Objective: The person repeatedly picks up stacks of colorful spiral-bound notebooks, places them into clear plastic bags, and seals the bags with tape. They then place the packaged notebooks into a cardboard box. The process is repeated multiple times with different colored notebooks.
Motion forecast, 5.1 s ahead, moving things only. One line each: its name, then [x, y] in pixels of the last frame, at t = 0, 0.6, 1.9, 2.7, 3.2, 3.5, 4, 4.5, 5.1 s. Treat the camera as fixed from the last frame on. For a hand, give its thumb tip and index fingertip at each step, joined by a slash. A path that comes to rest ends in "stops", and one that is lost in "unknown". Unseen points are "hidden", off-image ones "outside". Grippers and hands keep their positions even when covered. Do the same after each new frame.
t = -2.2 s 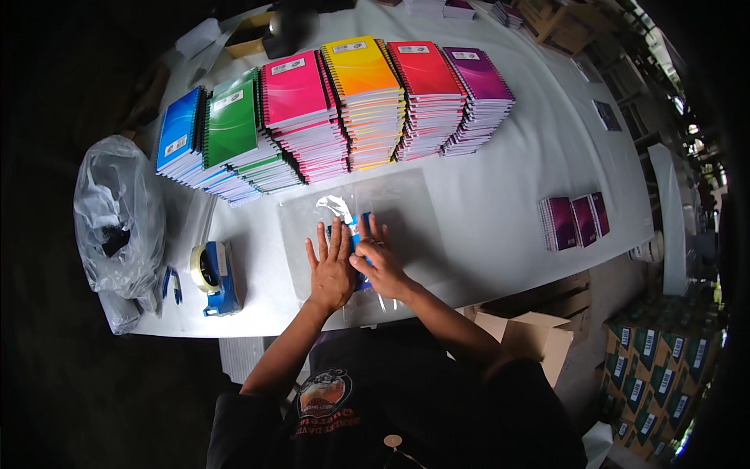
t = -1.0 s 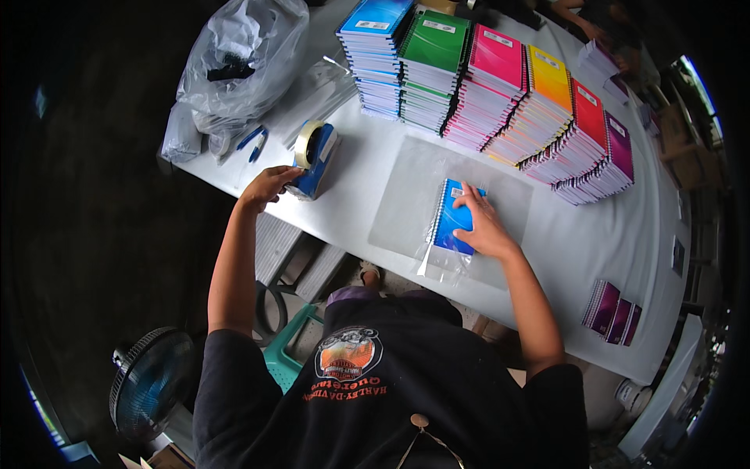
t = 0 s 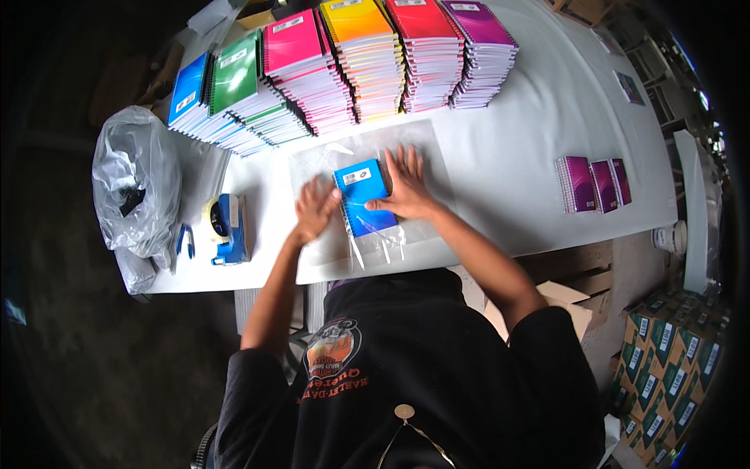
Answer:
plastic-wrapped notebook bundle: [366, 197] [360, 171] [359, 169] [362, 173] [358, 171] [355, 179] [348, 171] stops
left hand: [345, 198]/[324, 180] [345, 187]/[329, 166] [285, 222]/[282, 203] [226, 234]/[237, 233] [353, 177]/[359, 202] [354, 194]/[352, 217] [337, 194]/[319, 164] [312, 194]/[273, 145] [362, 192]/[347, 161]
right hand: [366, 213]/[381, 156] [361, 164]/[372, 143] [366, 189]/[363, 169] [371, 184]/[369, 170] [370, 190]/[366, 171] [371, 197]/[357, 173] [374, 186]/[371, 133] [387, 191]/[402, 123] [349, 176]/[368, 138]

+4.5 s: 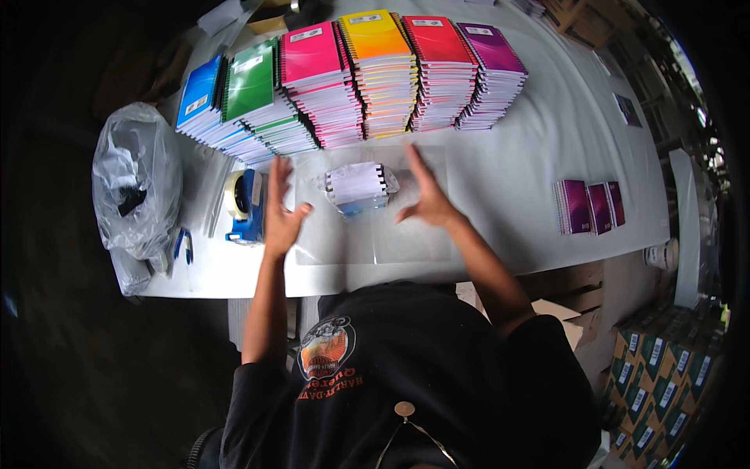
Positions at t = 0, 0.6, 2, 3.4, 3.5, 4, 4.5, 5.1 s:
plastic-wrapped notebook bundle: [357, 188] [355, 189] [358, 182] [349, 186] [357, 187] [577, 215] [573, 204] [569, 216]
left hand: [320, 209]/[281, 157] [368, 210]/[353, 178] [248, 217]/[234, 211] [344, 211]/[337, 229] [343, 211]/[328, 212] [529, 202]/[560, 181] [541, 192]/[567, 188] [557, 208]/[547, 183]
right hand: [393, 210]/[410, 142] [355, 193]/[375, 156] [369, 193]/[362, 191] [367, 206]/[346, 179] [365, 205]/[347, 171] [575, 239]/[593, 209] [552, 232]/[567, 226] [553, 228]/[580, 238]

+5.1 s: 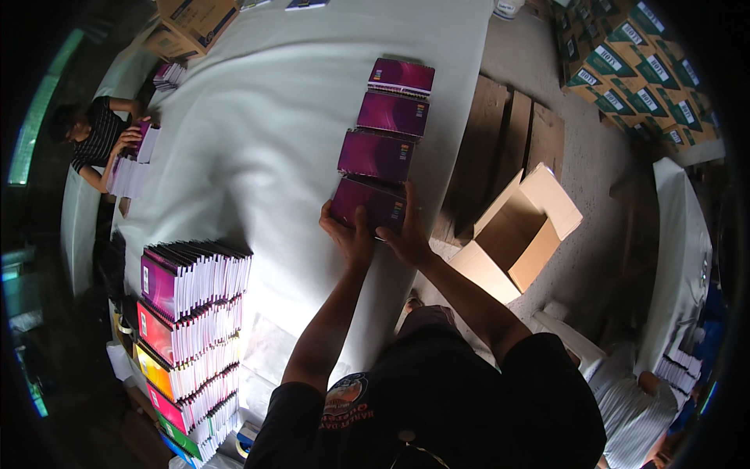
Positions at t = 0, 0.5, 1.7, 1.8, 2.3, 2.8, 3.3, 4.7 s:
plastic-wrapped notebook bundle: [369, 205] [364, 194] [336, 256] stops
purple spiral notebooks: [158, 285] [158, 285] [221, 467] [238, 455] [274, 417] [274, 417] [274, 417] hidden
yellow spiral notebooks: [156, 373] [156, 373] [156, 373] [156, 373] [156, 373] [152, 374] [282, 395] [262, 371]
red spiral notebooks: [155, 333] [155, 333] [155, 333] [155, 333] [155, 333] [143, 312] [222, 368] [285, 390]
left hand: [358, 208]/[328, 203] [346, 202]/[311, 192] outside [264, 464]/[248, 465] [230, 401]/[196, 403] [166, 378]/[157, 373] [306, 405]/[293, 395] [292, 390]/[271, 391]
right hand: [375, 235]/[411, 182] [382, 221]/[413, 177] [344, 393]/[313, 388] [345, 393]/[314, 386] [180, 328]/[167, 312] [147, 303]/[152, 285] [232, 337]/[223, 322] [296, 379]/[279, 361]

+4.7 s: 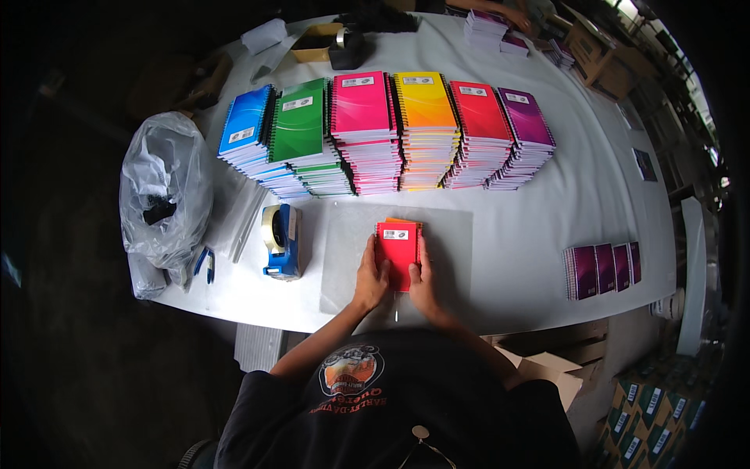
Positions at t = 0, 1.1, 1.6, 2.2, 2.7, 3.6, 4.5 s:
red spiral notebooks: [397, 254] [410, 291] [410, 291] [410, 291] hidden hidden hidden
pink spiral notebooks: [361, 103] [399, 216] [399, 253] [425, 255] stops
green spiral notebooks: [299, 121] [299, 121] [299, 121] [382, 203] [397, 259] hidden [419, 252]
blue spiral notebook: [245, 118] [245, 118] [245, 118] [245, 118] [245, 118] [445, 232] [335, 177]
blue spiral notebook: hidden hidden hidden hidden hidden [402, 181] [395, 260]
left hand: [386, 260]/[369, 235] [374, 252]/[390, 233] [396, 277]/[402, 251] [345, 244]/[347, 234] [275, 163]/[267, 125] [380, 263]/[403, 247] [315, 180]/[307, 157]
right hand: [410, 262]/[425, 237] [461, 216]/[459, 200] [419, 244]/[427, 217] [440, 242]/[436, 228] [407, 255]/[420, 223] [473, 215]/[449, 196] [419, 211]/[418, 180]

